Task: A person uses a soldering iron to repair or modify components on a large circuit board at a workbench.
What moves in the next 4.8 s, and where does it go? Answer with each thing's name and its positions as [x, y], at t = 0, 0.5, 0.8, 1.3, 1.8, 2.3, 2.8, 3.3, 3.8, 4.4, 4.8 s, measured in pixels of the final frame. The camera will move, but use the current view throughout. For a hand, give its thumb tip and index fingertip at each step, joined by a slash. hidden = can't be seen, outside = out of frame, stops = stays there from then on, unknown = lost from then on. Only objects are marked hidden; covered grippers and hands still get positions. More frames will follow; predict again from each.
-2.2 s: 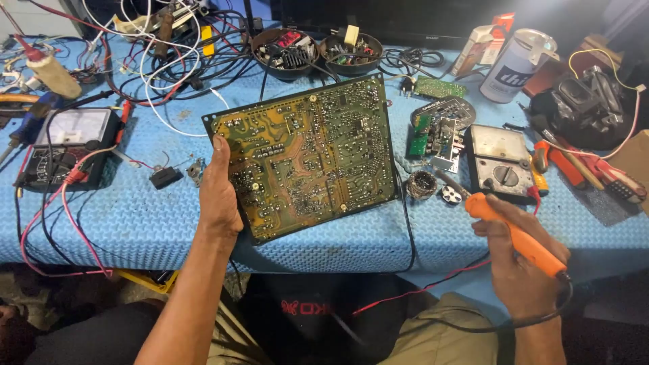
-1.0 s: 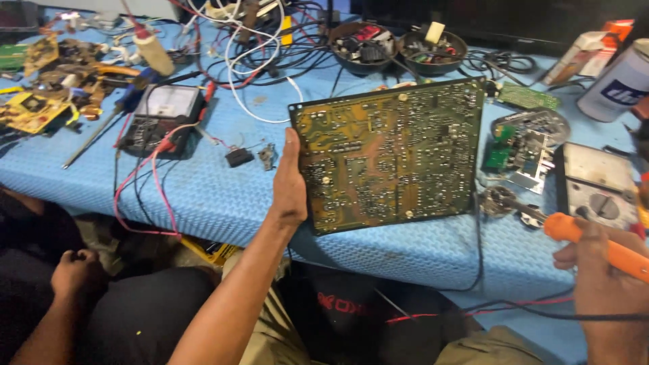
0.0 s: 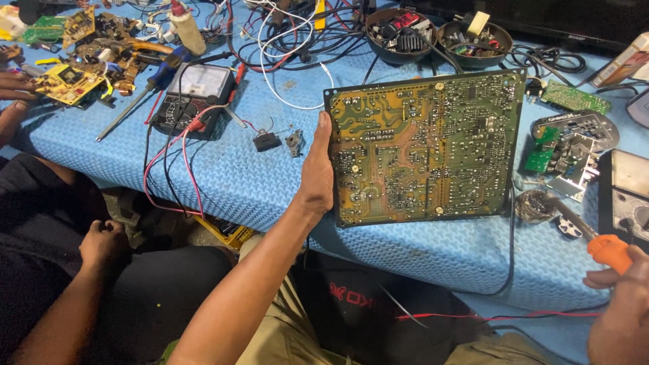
orange soldering iron: [611, 253] [445, 284] [409, 277] [399, 264] [390, 261] [390, 261] [392, 263] [391, 263] [393, 264] [430, 261] [421, 257]
left hand: [331, 184]/[327, 120] [333, 140]/[319, 112] [336, 185]/[321, 117] [338, 168]/[322, 117] [330, 194]/[322, 119] [336, 154]/[323, 117] [334, 156]/[322, 119] [336, 162]/[322, 120] [342, 162]/[326, 119] [334, 165]/[323, 120] [336, 160]/[322, 119]
right hand: [642, 263]/[604, 255] [439, 306]/[452, 297] [404, 303]/[414, 285] [397, 288]/[409, 273] [384, 287]/[394, 270] [384, 288]/[397, 273] [388, 288]/[402, 273] [387, 288]/[399, 274] [387, 291]/[401, 274] [427, 290]/[441, 270] [420, 285]/[437, 268]

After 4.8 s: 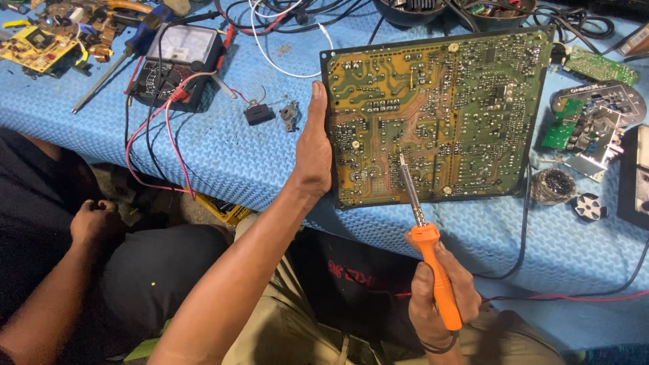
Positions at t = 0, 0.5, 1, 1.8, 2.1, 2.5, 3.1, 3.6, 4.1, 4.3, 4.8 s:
orange soldering iron: [426, 241] [419, 225] [418, 223] [414, 221] [413, 220] [420, 222] [420, 218] [419, 218] [418, 222] [413, 221] [417, 223]
left hand: [335, 134]/[320, 88] [332, 134]/[320, 90] [333, 138]/[322, 91] [348, 117]/[339, 83] [345, 119]/[337, 84] [334, 119]/[327, 87] [331, 142]/[324, 89] stops
right hand: [425, 271]/[443, 253] [420, 254]/[430, 233] [419, 251]/[430, 229] [421, 242]/[430, 218] [420, 238]/[433, 214] [424, 246]/[429, 224] [427, 244]/[430, 222] [427, 241]/[432, 219] [424, 246]/[430, 226] [415, 246]/[423, 227] [419, 248]/[427, 229]

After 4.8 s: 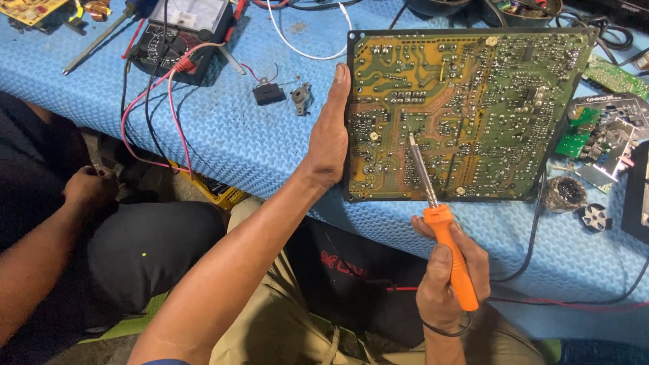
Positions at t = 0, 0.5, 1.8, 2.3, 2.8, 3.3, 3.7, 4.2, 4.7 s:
large green and amber circuit board: [461, 115] [461, 114] [462, 115] [449, 118] [449, 116] [454, 120] [451, 122] [453, 122] [457, 119]
orange soldering iron: [440, 222] [439, 221] [473, 234] [630, 293] [640, 299] [511, 266] [454, 246] [443, 226] [444, 218]
left hand: [348, 131]/[345, 75] [351, 132]/[345, 75] [340, 162]/[346, 76] [345, 104]/[333, 70] [354, 123]/[332, 67] [331, 181]/[340, 80] [350, 137]/[340, 82] [347, 148]/[341, 82] [348, 135]/[342, 78]
right hand: [440, 248]/[449, 229] [441, 247]/[450, 230] [475, 262]/[483, 243] [639, 322]/[646, 305] [647, 330]/outside [511, 292]/[525, 274] [448, 278]/[471, 257] [444, 254]/[462, 237] [444, 255]/[460, 229]

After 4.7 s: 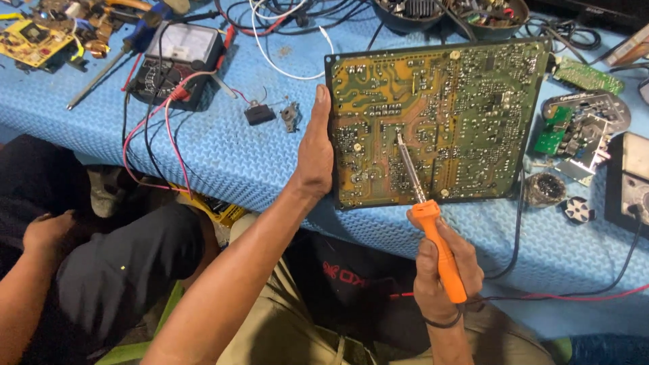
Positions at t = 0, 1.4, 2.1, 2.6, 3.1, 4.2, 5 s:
orange soldering iron: [427, 218] [436, 222] [611, 275] [622, 242] [631, 236] [440, 213] [440, 211]
left hand: [334, 147]/[325, 95] [328, 181]/[324, 99] [332, 179]/[316, 90] [325, 180]/[315, 91] [333, 127]/[318, 88] [334, 146]/[324, 93] [332, 144]/[322, 93]
right hand: [429, 253]/[443, 227] [443, 244]/[445, 223] [640, 286]/[642, 345] outside/[630, 243] [628, 261]/[611, 265] [450, 238]/[458, 220] [450, 237]/[455, 218]

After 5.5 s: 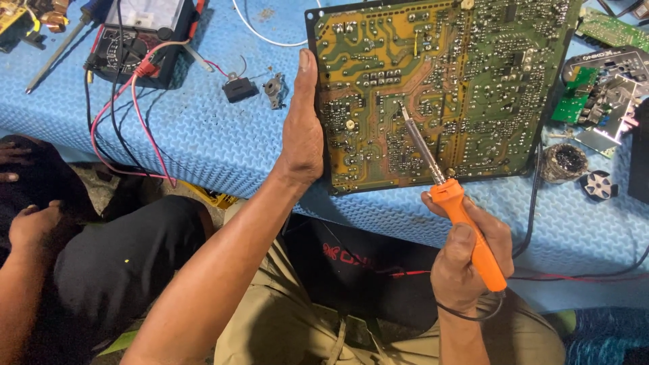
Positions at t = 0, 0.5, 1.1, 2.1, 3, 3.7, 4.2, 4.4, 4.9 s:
large green and amber circuit board: [438, 93] [440, 91] [434, 94] [436, 94] [423, 95] [435, 99] stops
orange soldering iron: [450, 198] [458, 201] [641, 275] [491, 235] outside [636, 225] [626, 241] [567, 238] [498, 208]
left hand: [325, 121]/[310, 62] [323, 122]/[308, 63] [306, 80]/[297, 54] [328, 154]/[304, 61] [326, 133]/[299, 62] [326, 117]/[311, 64] [326, 138]/[310, 66] [324, 138]/[311, 67] [321, 131]/[309, 65]
right hand: [466, 225]/[471, 207] [474, 228]/[473, 205] outside/[636, 274] [504, 274]/[520, 251] outside outside/[623, 234] outside/[621, 234] [570, 284]/[579, 249] [504, 243]/[515, 222]

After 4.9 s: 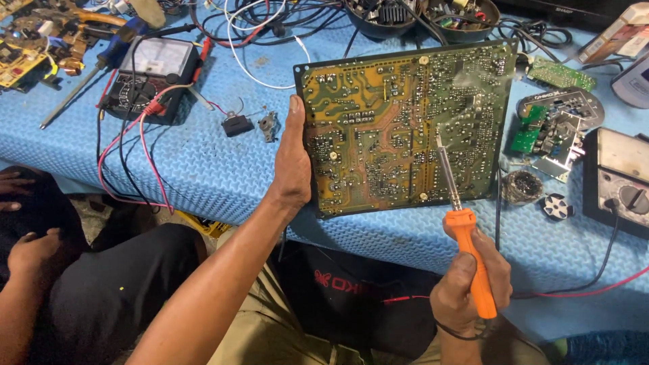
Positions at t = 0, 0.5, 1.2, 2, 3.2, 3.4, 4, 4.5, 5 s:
orange soldering iron: [461, 226] [453, 221] [439, 225] [433, 223] [429, 224] [430, 225] [433, 226] [434, 225] [458, 230]
left hand: [309, 161]/[298, 105] [307, 176]/[296, 107] [307, 172]/[296, 106] [307, 172]/[296, 106] [309, 159]/[295, 105] [309, 160]/[296, 105] [311, 152]/[295, 105] stops
right hand: [468, 257]/[477, 238] [459, 254]/[466, 233] [446, 256]/[452, 235] [436, 256]/[445, 236] [435, 256]/[442, 235] [436, 256]/[443, 236] [442, 257]/[447, 236] [443, 257]/[447, 235] [479, 265]/[476, 237]

